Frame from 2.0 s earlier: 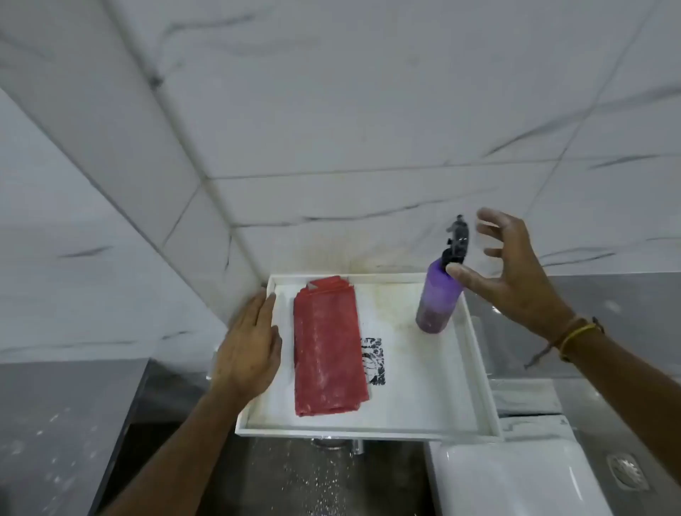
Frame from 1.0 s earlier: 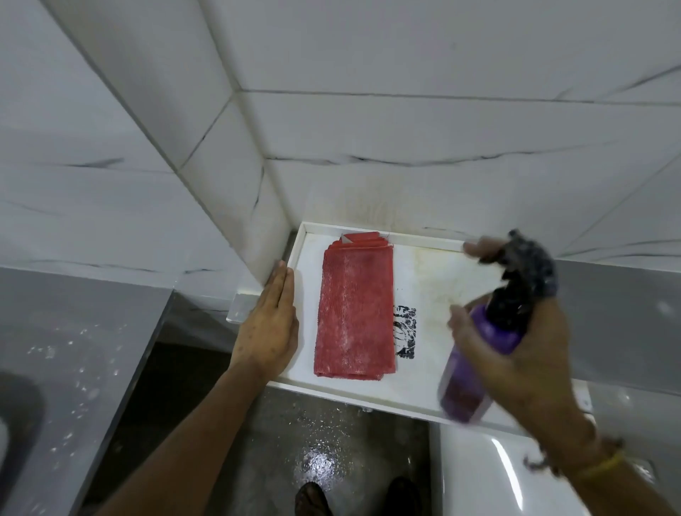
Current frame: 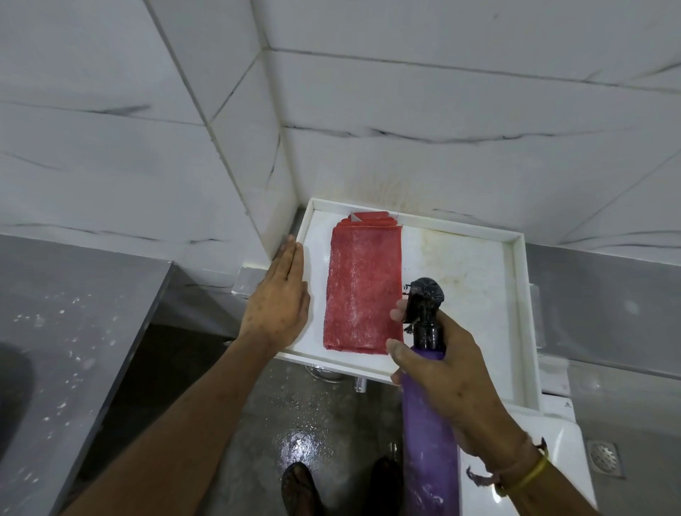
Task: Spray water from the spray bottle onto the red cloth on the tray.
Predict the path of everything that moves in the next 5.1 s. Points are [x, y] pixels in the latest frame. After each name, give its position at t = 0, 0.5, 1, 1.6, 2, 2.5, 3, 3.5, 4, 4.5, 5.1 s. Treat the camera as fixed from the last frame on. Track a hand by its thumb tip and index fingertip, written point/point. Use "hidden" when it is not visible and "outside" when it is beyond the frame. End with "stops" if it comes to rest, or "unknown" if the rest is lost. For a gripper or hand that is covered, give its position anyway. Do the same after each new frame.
purple spray bottle: [428, 396] [430, 395] [428, 383] [426, 376] [427, 375] [427, 376] [429, 384] [428, 392] [434, 393] [429, 413] [429, 415]
right hand: [386, 343]/[390, 316] [388, 338]/[391, 316] [387, 322]/[391, 311] [385, 310]/[387, 308] [386, 307]/[387, 302] [383, 311]/[387, 307] [382, 321]/[388, 323] [382, 330]/[386, 328] [384, 345]/[395, 303] [382, 353]/[389, 351] [380, 355]/[387, 351]

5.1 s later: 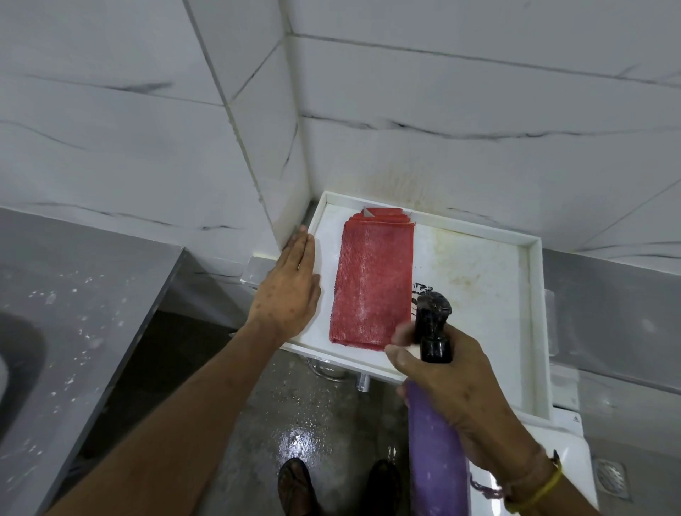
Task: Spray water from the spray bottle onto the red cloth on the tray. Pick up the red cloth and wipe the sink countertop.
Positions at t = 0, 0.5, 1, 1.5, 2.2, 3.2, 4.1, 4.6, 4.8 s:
purple spray bottle: [434, 415] [435, 409] [435, 409] [436, 410] [534, 298] [553, 237] [660, 267] hidden hidden
folded red cloth: [372, 280] [372, 280] [372, 280] [372, 280] [372, 280] [380, 280] [385, 443] outside outside
left hand: [320, 273]/[307, 230] [321, 273]/[307, 230] [320, 273]/[307, 230] [321, 273]/[307, 230] [321, 274]/[308, 230] [368, 236]/[352, 250] [371, 345]/[377, 295] outside outside
right hand: [386, 350]/[394, 347] [386, 346]/[393, 342] [385, 344]/[394, 347] [387, 341]/[396, 348] [511, 218]/[555, 187] [530, 213]/[602, 182] [425, 321]/[346, 300] [72, 400]/[52, 354] [51, 375]/[51, 343]

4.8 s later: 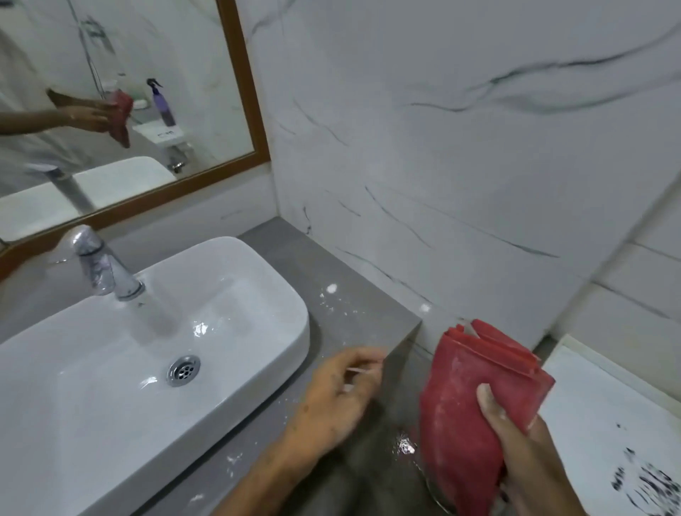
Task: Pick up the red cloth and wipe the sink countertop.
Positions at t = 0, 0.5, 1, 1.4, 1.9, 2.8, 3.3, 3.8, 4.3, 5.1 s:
folded red cloth: [479, 413] [344, 281] [327, 282] [360, 306] [366, 322] [297, 403] [288, 412] outside outside outside
left hand: [382, 366]/[394, 359] [245, 308]/[255, 298] [280, 268]/[258, 264] [278, 269]/[256, 264] [277, 267]/[257, 265] [271, 275]/[264, 268] [334, 408]/[309, 389] outside outside outside
right hand: [477, 395]/[464, 374] [335, 275]/[337, 262] [309, 299]/[307, 279] [345, 319]/[343, 298] [358, 341]/[358, 316] [270, 434]/[284, 400] [253, 336]/[253, 314] [251, 350]/[259, 334] outside outside

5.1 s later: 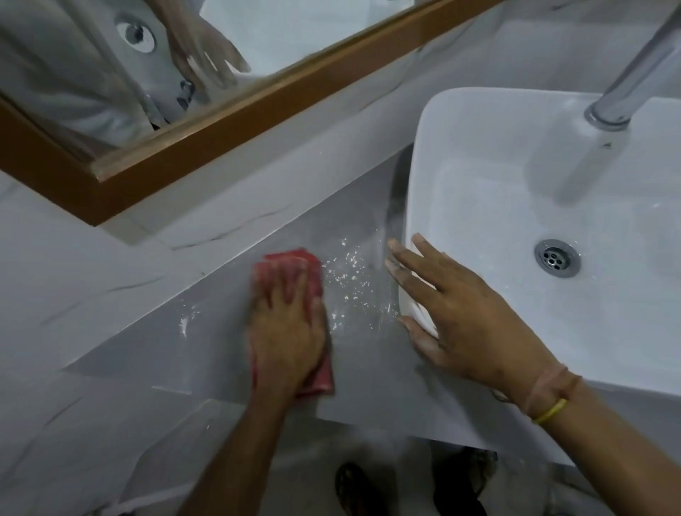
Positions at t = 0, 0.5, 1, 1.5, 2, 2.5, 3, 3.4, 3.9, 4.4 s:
folded red cloth: [292, 322] [276, 335] [204, 355] [245, 337] [288, 283] [336, 353] [354, 350] [248, 329] [289, 349] [341, 364]
left hand: [313, 300]/[299, 266] [292, 307]/[274, 276] [217, 321]/[192, 300] [255, 307]/[232, 284] [303, 263]/[301, 236] [370, 349]/[382, 316] [392, 329]/[388, 288] [260, 305]/[251, 277] [299, 324]/[291, 292] [368, 351]/[370, 309]

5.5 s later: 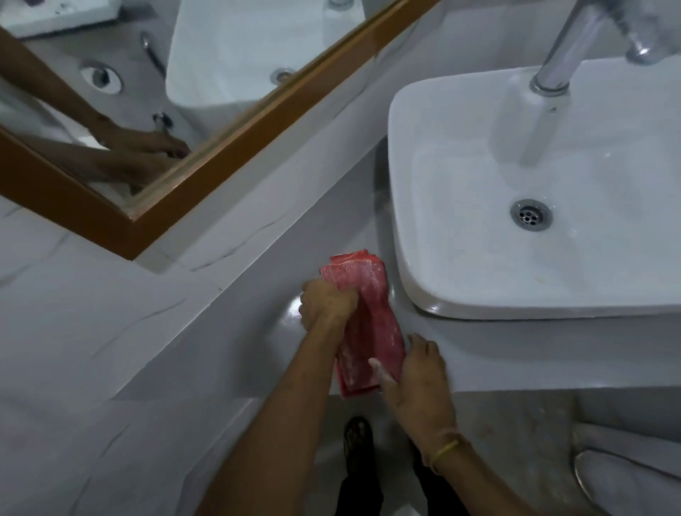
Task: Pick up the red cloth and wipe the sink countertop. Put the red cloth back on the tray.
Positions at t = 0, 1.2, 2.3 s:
folded red cloth: [364, 322] outside outside
left hand: [359, 286]/[336, 297] outside outside
right hand: [371, 358]/[405, 339] outside outside

